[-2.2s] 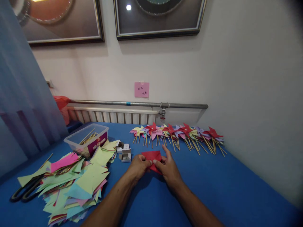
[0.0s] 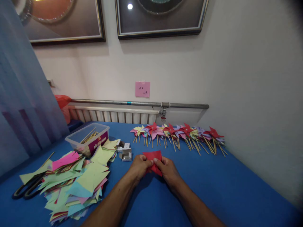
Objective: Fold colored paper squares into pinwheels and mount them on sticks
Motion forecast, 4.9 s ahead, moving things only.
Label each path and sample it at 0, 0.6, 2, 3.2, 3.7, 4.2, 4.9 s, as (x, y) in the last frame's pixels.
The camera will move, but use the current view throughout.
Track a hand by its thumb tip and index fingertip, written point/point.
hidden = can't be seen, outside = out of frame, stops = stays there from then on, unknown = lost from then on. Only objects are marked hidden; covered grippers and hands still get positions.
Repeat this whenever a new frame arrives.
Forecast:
red paper pinwheel: (154, 160) (154, 162) (156, 161) (154, 162) (154, 166) (158, 167) (158, 164)
left hand: (155, 161)/(149, 163) (156, 156)/(153, 166) (151, 153)/(148, 154) (144, 151)/(146, 149) (147, 156)/(151, 159) (152, 160)/(155, 163) (152, 160)/(156, 161)

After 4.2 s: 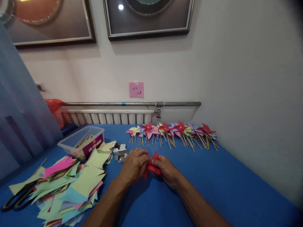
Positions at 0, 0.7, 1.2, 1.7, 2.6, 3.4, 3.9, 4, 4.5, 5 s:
left hand: (146, 159)/(150, 161) (147, 159)/(151, 160) (150, 158)/(146, 161) (149, 159)/(145, 162) (147, 158)/(145, 161) (149, 159)/(144, 162) (149, 159)/(145, 161) (150, 159)/(145, 162) (148, 157)/(145, 160) (121, 157)/(122, 160)
right hand: (149, 161)/(151, 165) (150, 158)/(149, 160) (149, 158)/(148, 159) (147, 159)/(145, 157) (150, 159)/(149, 157) (146, 160)/(145, 158) (147, 159)/(146, 157) (146, 159)/(146, 157) (148, 159)/(147, 158) (149, 158)/(150, 158)

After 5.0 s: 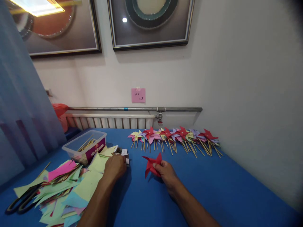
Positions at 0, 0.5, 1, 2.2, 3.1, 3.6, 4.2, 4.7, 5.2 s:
left hand: (123, 162)/(124, 165) (128, 164)/(127, 165) (125, 163)/(126, 167) (122, 165)/(123, 167) (122, 161)/(123, 160) (126, 160)/(128, 161) (141, 170)/(140, 172) (137, 169)/(140, 170) (136, 171)/(141, 172)

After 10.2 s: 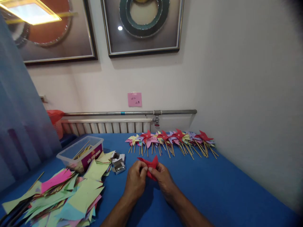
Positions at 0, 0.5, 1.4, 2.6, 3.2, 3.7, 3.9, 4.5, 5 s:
wooden stick: hidden hidden hidden hidden hidden hidden hidden (119, 149) (135, 165)

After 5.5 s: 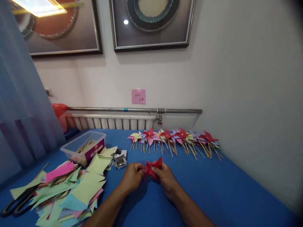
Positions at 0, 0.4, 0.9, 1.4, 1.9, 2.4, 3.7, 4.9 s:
red paper pinwheel: (152, 169) (152, 168) (151, 168) (151, 169) (151, 168) (151, 169) (151, 169) (144, 152)
right hand: (150, 167)/(151, 163) (149, 166)/(151, 163) (148, 166)/(150, 164) (149, 166)/(150, 164) (149, 167)/(150, 164) (149, 167)/(149, 164) (150, 168)/(150, 164) (146, 172)/(147, 176)

